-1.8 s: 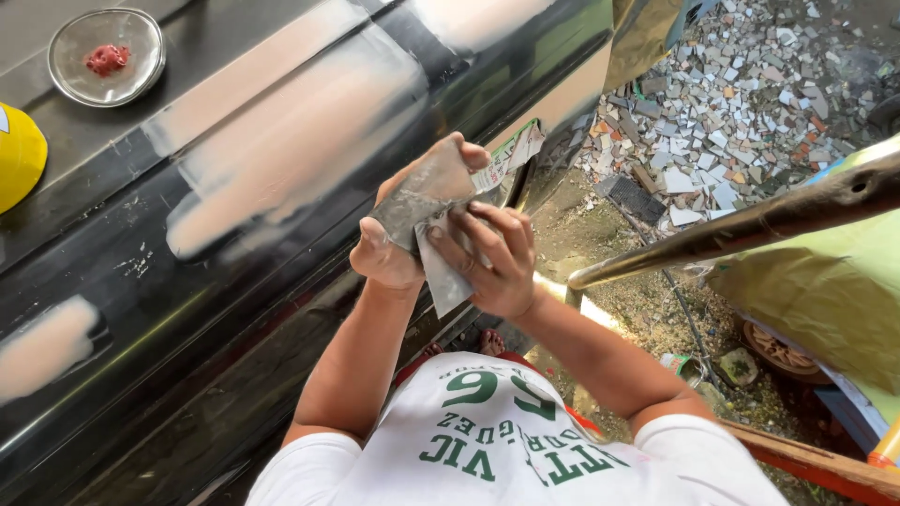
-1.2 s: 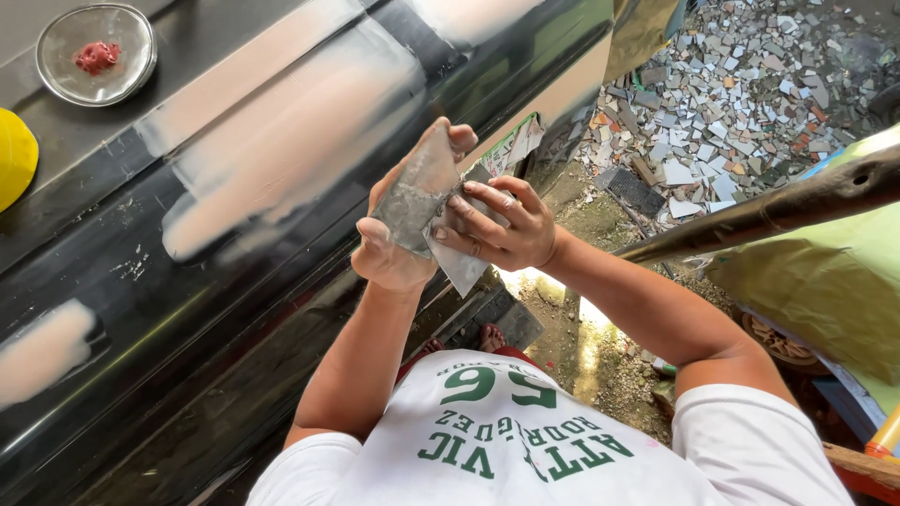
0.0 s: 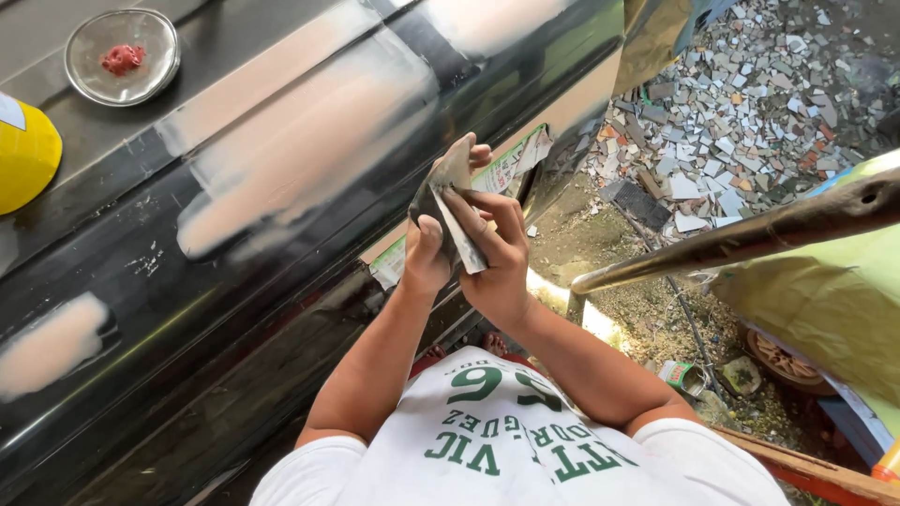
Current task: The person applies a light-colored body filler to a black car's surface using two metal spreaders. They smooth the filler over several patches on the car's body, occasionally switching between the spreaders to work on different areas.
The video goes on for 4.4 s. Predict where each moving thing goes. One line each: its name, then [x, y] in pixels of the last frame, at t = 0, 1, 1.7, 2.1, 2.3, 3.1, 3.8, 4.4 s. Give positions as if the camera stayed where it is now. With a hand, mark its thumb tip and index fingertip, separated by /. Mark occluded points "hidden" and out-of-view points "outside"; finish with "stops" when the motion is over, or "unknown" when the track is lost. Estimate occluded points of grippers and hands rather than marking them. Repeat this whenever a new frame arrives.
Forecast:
metal spreader: [442, 186] [476, 200] [462, 191] [478, 181] [486, 171] [483, 162] [475, 207] [558, 227]
metal spreader: [460, 232] [504, 216] [469, 297] [463, 288] [468, 257] [466, 213] [616, 140] [572, 163]
left hand: [425, 231]/[469, 141] [490, 217]/[506, 178] [434, 158]/[502, 155] [452, 156]/[508, 143] [454, 164]/[502, 139] [450, 192]/[495, 137] [489, 216]/[497, 201] [560, 220]/[580, 191]
right hand: [460, 233]/[449, 197] [526, 218]/[514, 200] [474, 298]/[441, 294] [467, 287]/[440, 276] [482, 254]/[452, 237] [475, 215]/[462, 180] [623, 126]/[679, 93] [624, 167]/[567, 134]

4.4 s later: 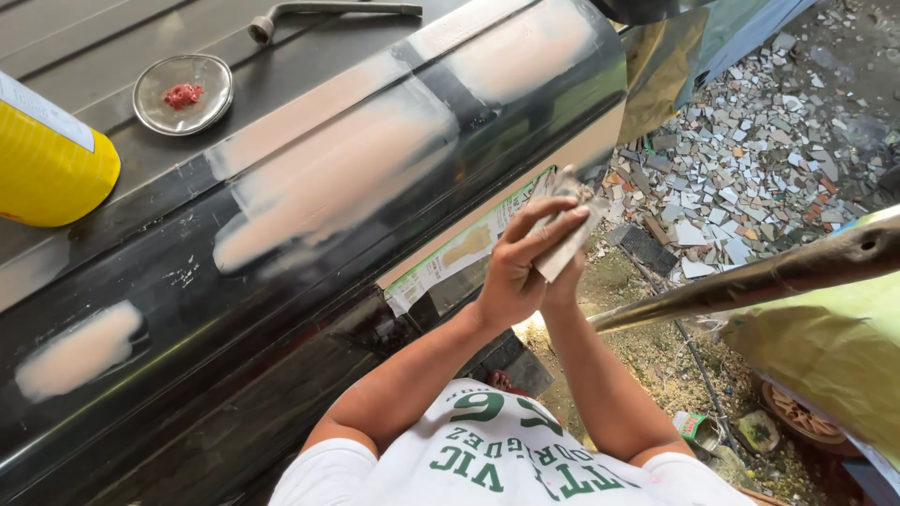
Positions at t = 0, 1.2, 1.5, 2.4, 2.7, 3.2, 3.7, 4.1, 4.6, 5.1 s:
metal spreader: [567, 245] [602, 198] [600, 244] [563, 201] [564, 191] [633, 222] [651, 239] [673, 310] [629, 272] [611, 207]
metal spreader: [579, 194] [582, 279] [657, 207] [551, 263] [560, 275] [657, 259] [702, 237] [731, 238] [676, 219] [642, 163]
left hand: [569, 238]/[587, 212] [589, 229]/[600, 174] [586, 253]/[607, 219] [555, 200]/[586, 197] [558, 191]/[583, 165] [624, 215]/[620, 198] [653, 259]/[668, 201] [671, 318]/[695, 298] [644, 262]/[646, 252] [622, 174]/[617, 171]
right hand: [628, 199]/[575, 168] [566, 275]/[571, 237] [651, 229]/[670, 196] [563, 265]/[543, 239] [561, 271]/[564, 234] [649, 254]/[670, 230] [681, 252]/[730, 219] [716, 242]/[742, 205] [677, 259]/[671, 258] [705, 288]/[703, 273]

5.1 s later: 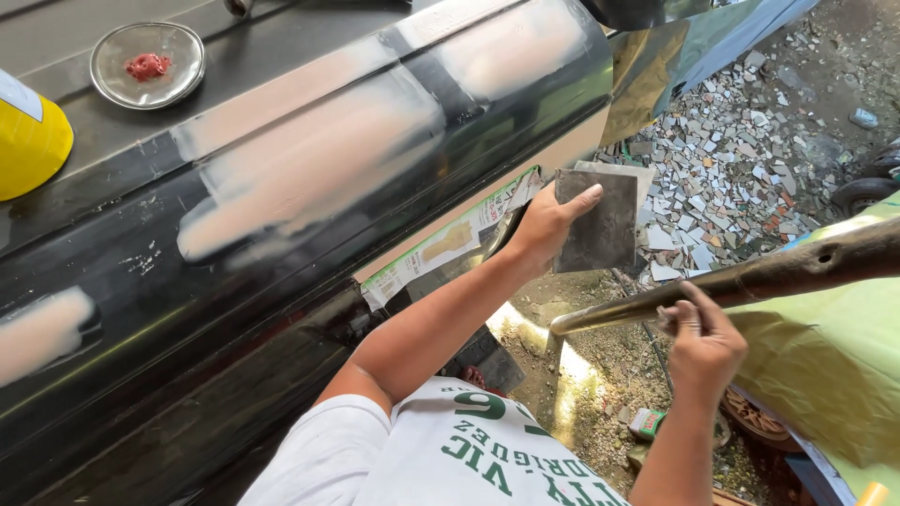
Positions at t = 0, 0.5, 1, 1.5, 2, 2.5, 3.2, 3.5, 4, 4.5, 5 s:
metal spreader: [595, 221] [596, 209] [862, 344] [851, 259] [608, 239] [477, 232] [464, 207] [471, 180] [479, 172] stops
metal spreader: [627, 179] hidden hidden hidden hidden [488, 276] [586, 109] outside outside outside outside
left hand: [607, 189]/[602, 184] [588, 199]/[582, 197] [824, 309]/[843, 330] [792, 228]/[821, 273] [601, 240]/[598, 259] [476, 218]/[480, 236] [460, 198]/[457, 208] [469, 171]/[473, 172] [475, 168]/[478, 159] stops
right hand: [680, 305]/[680, 290] [725, 310]/[733, 295] [842, 273]/[856, 256] [778, 282]/[802, 272] [578, 288]/[646, 251] [479, 288]/[498, 248] [584, 129]/[593, 116] outside outside outside outside

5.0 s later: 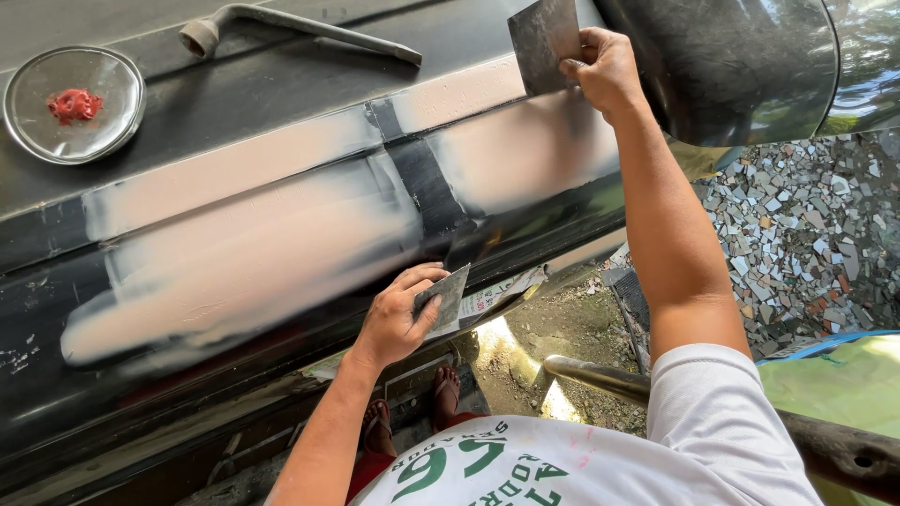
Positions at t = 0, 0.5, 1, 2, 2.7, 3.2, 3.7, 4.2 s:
metal spreader: [443, 301] [443, 299] [443, 299] [445, 296] [655, 323] [714, 410] [543, 346] [236, 396]
metal spreader: [546, 45] [516, 53] [491, 55] [444, 52] [668, 390] [741, 425] [694, 343] [656, 171]
left hand: [438, 299]/[445, 289] [439, 298]/[444, 288] [438, 298]/[443, 291] [440, 299]/[446, 289] [650, 310]/[657, 307] [729, 426]/[739, 369] [547, 356]/[554, 348] [207, 390]/[209, 374]
right hand: [561, 68]/[556, 46] [534, 74]/[529, 49] [512, 77]/[504, 53] [466, 84]/[471, 67] [649, 397]/[644, 393] [697, 416]/[695, 400] [677, 349]/[682, 337] [649, 176]/[668, 149]

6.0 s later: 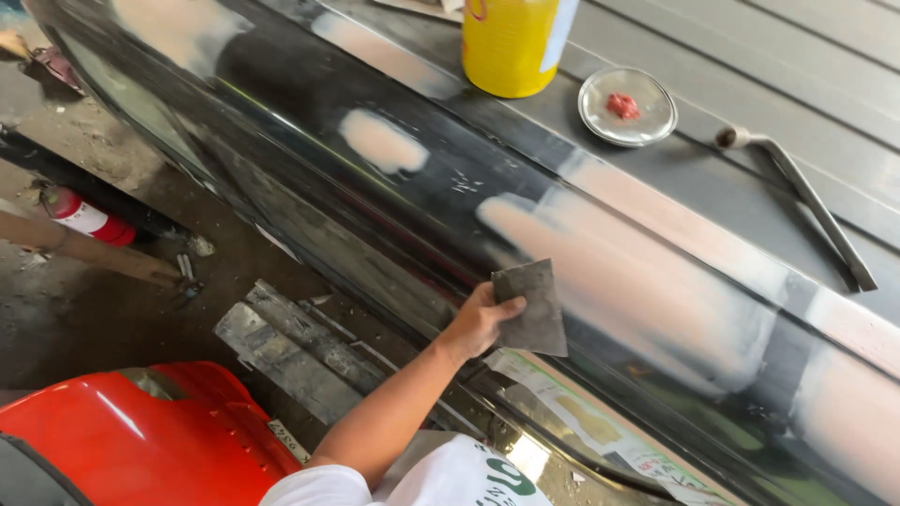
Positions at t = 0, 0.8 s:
metal spreader: [530, 308] [309, 241]
left hand: [538, 302]/[537, 296] [278, 281]/[334, 212]
right hand: [780, 502]/[789, 481] [331, 353]/[339, 312]

